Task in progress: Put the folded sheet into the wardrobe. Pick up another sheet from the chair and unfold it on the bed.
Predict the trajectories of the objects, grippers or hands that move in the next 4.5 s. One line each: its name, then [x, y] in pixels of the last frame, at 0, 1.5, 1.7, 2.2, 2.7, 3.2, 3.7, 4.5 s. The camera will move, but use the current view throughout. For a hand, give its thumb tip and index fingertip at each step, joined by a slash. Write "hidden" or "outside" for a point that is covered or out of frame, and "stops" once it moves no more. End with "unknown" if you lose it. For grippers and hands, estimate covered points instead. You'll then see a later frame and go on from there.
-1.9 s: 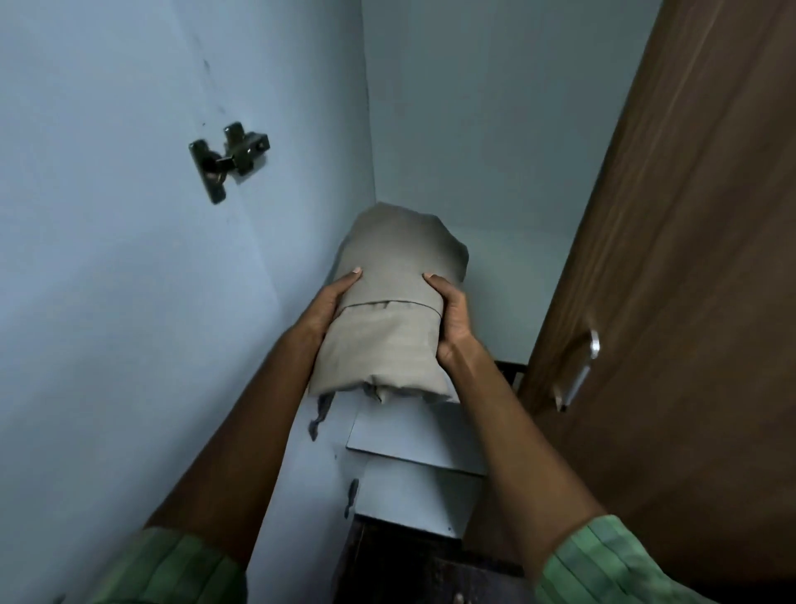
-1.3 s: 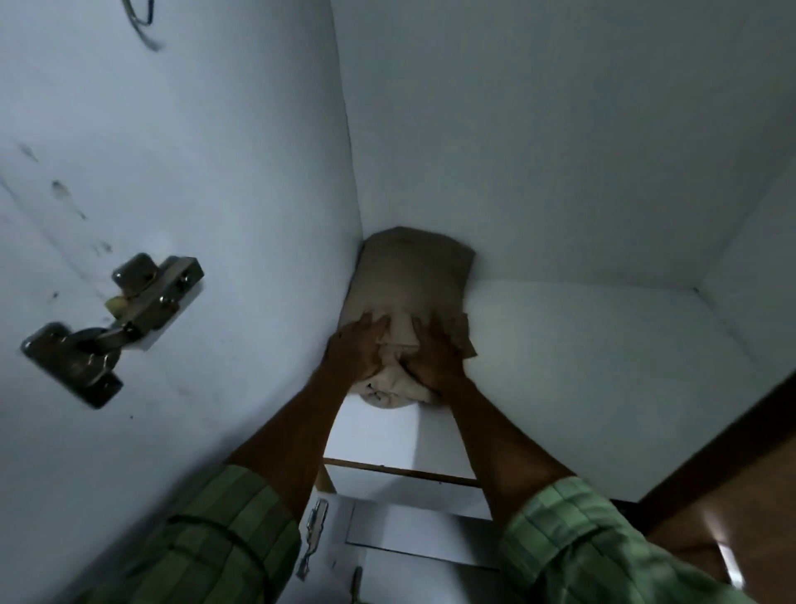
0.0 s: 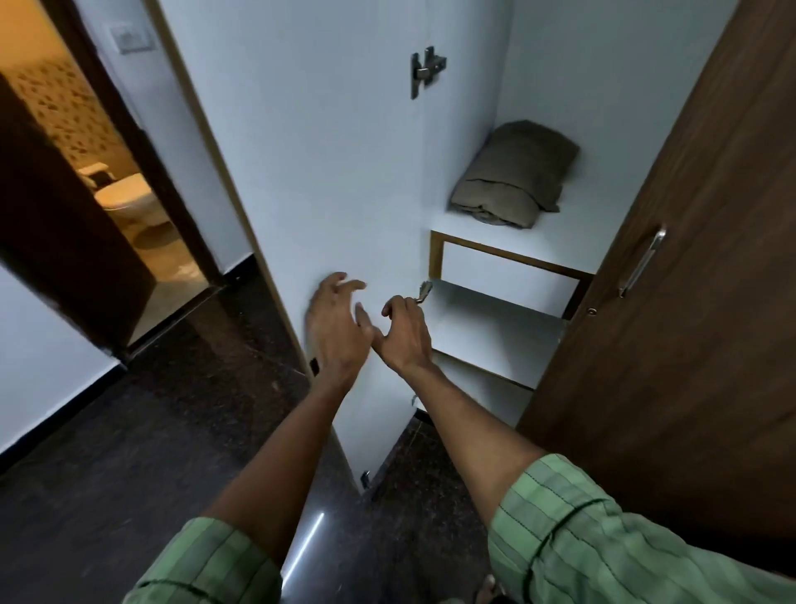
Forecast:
wooden wardrobe door: [317, 205] [485, 170] [491, 152] [491, 153] [498, 197] [498, 197] hidden hidden
left hand: [357, 311]/[360, 288] [555, 283]/[542, 304] [572, 264]/[556, 284] [571, 261]/[549, 261] [650, 358]/[646, 352] outside outside outside
right hand: [370, 324]/[386, 317] [580, 287]/[691, 288] [590, 262]/[699, 267] [587, 257]/[681, 263] [662, 377]/[743, 372] outside outside outside

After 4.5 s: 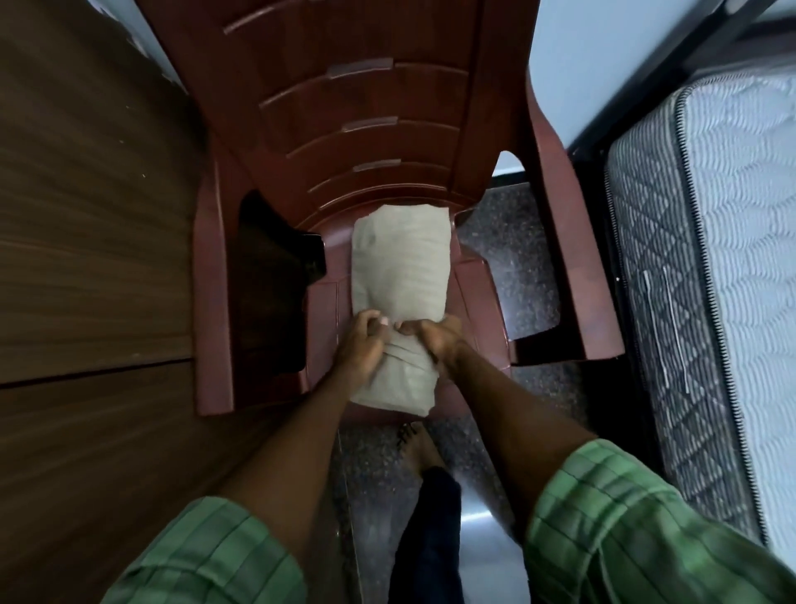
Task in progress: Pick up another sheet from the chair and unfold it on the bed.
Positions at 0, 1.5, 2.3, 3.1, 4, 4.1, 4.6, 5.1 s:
beige striped sheet: [400, 305] outside outside outside stops
left hand: [384, 320]/[381, 318] outside outside outside outside outside outside outside
right hand: [395, 330]/[412, 325] outside outside outside outside outside outside outside

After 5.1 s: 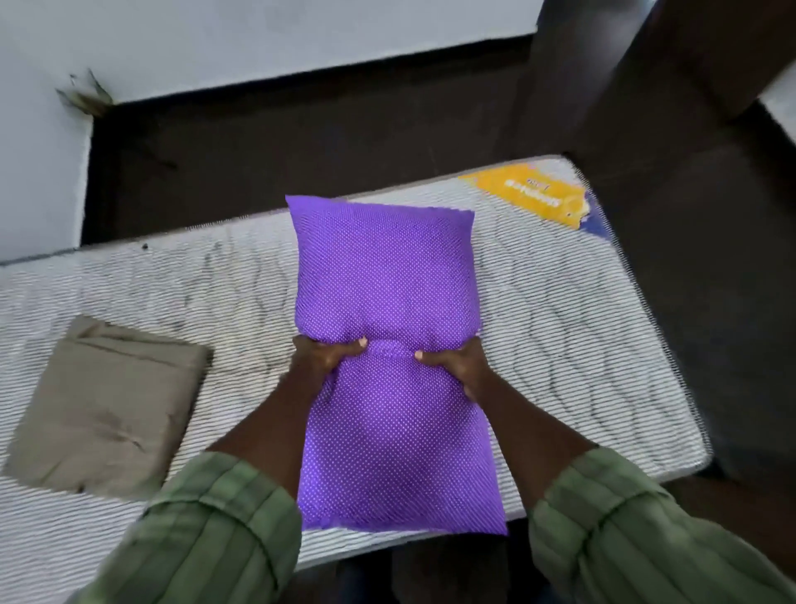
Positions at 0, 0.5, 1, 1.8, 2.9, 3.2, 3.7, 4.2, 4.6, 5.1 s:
beige striped sheet: [109, 407] [109, 407] [109, 407] [109, 407] [109, 407] [109, 407] [128, 387] [94, 407] [29, 431] outside
stacked purple and blue pillows: [392, 364] [657, 310] [677, 278] [309, 437] stops
left hand: [364, 351]/[336, 340] [603, 298]/[574, 289] [624, 295]/[599, 264] [580, 441]/[560, 396] [42, 546]/[15, 532] outside [68, 433]/[58, 449] [90, 488]/[99, 459] [16, 540]/outside outside
right hand: [415, 359]/[448, 334] [658, 284]/[676, 261] [649, 298]/[697, 247] [617, 443]/[617, 389] [51, 527]/[69, 475] [33, 486]/[51, 456] [119, 460]/[119, 429] [89, 401]/[110, 399] outside outside

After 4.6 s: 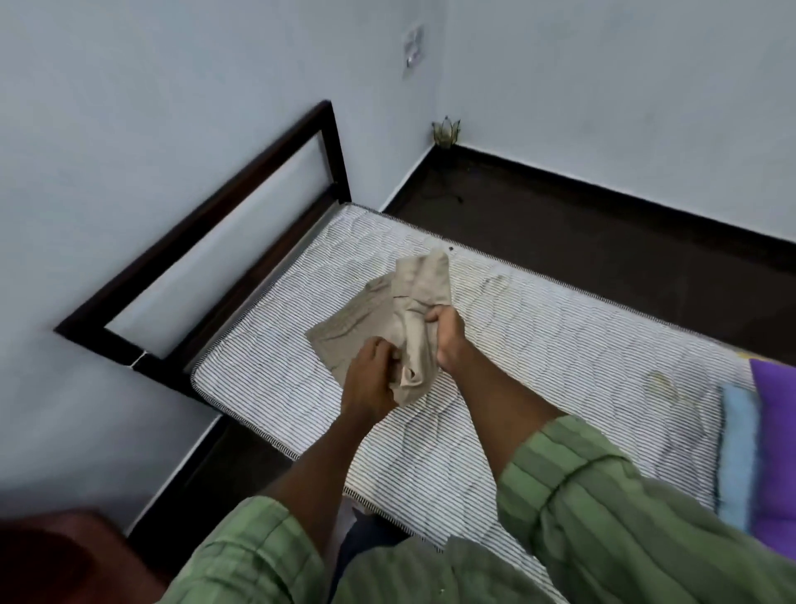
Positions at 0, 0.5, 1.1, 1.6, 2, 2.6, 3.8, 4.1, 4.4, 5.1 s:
beige striped sheet: [392, 324] [406, 332] [347, 276] [327, 302] [355, 309] [389, 291] [354, 320] [363, 321] [365, 306] [370, 335]
left hand: [419, 387]/[398, 359] [374, 296]/[375, 307] [296, 210]/[310, 219] [331, 213]/[336, 209] [325, 237]/[315, 214] [326, 220]/[337, 239] [331, 133]/[332, 124] [300, 227]/[301, 187] [257, 213]/[236, 202] [313, 159]/[330, 171]
right hand: [423, 318]/[415, 314] [411, 234]/[401, 229] [317, 171]/[322, 176] [320, 243]/[305, 223] [345, 228]/[353, 210] [384, 210]/[392, 187] [330, 201]/[336, 187] [335, 176]/[326, 169] [380, 158]/[373, 142] [320, 226]/[302, 209]

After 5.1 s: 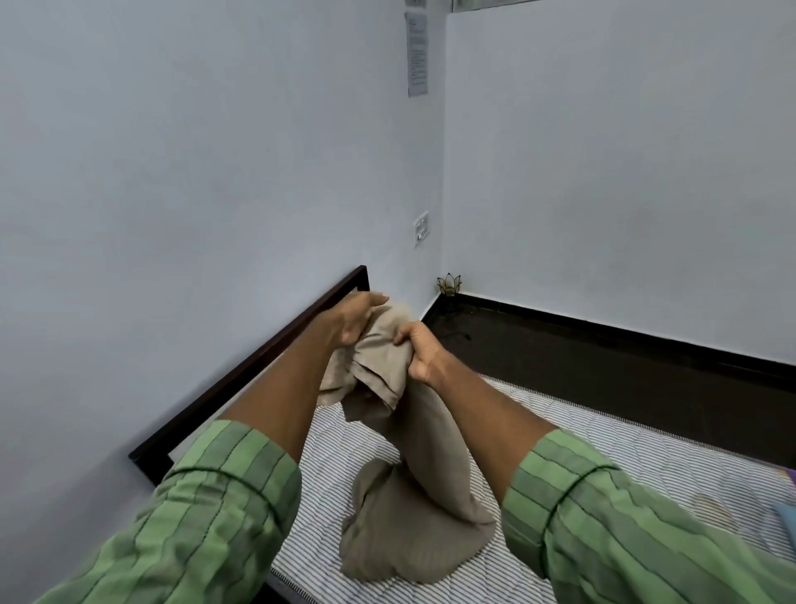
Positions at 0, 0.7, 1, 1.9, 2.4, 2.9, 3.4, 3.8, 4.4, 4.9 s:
beige striped sheet: [417, 448] [425, 446] [425, 440] [424, 442] [423, 443] [418, 441] [418, 445] [428, 447] [442, 445] [440, 436]
left hand: [388, 302]/[397, 310] [430, 364]/[434, 317] [400, 329]/[395, 338] [378, 309]/[391, 315] [396, 340]/[408, 325] [380, 313]/[383, 307] [384, 303]/[395, 303] [424, 317]/[418, 302] [440, 284]/[438, 292] [409, 305]/[411, 303]
right hand: [395, 344]/[381, 334] [425, 295]/[416, 300] [448, 314]/[433, 306] [428, 317]/[457, 323] [446, 338]/[440, 338] [430, 318]/[441, 310] [412, 331]/[418, 338] [426, 304]/[418, 307] [433, 298]/[437, 303] [434, 262]/[421, 279]

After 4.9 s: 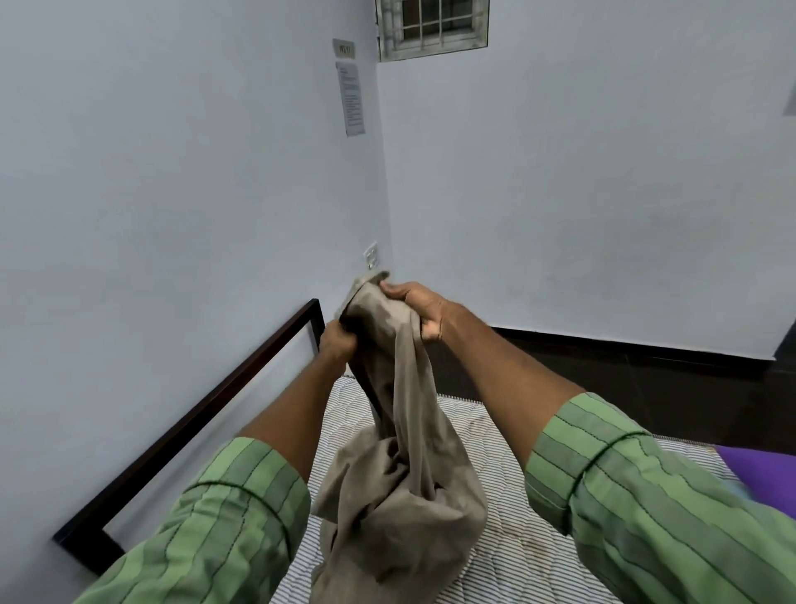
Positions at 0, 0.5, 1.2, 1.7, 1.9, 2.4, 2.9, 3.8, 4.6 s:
beige striped sheet: [398, 463] [388, 466] [384, 481] [383, 476] [384, 479] [360, 467] [351, 441] [362, 416] [377, 425]
left hand: [358, 335]/[361, 333] [353, 280]/[351, 290] [349, 334]/[347, 339] [341, 346]/[351, 356] [367, 363]/[355, 366] [289, 322]/[297, 317] [344, 356]/[320, 319] [248, 314]/[245, 312] [318, 308]/[310, 297]
right hand: [376, 292]/[366, 309] [373, 336]/[367, 323] [367, 326]/[367, 325] [365, 323]/[369, 326] [367, 327]/[373, 332] [367, 411]/[380, 401] [357, 310]/[359, 323] [375, 358]/[394, 342] [401, 356]/[415, 347]

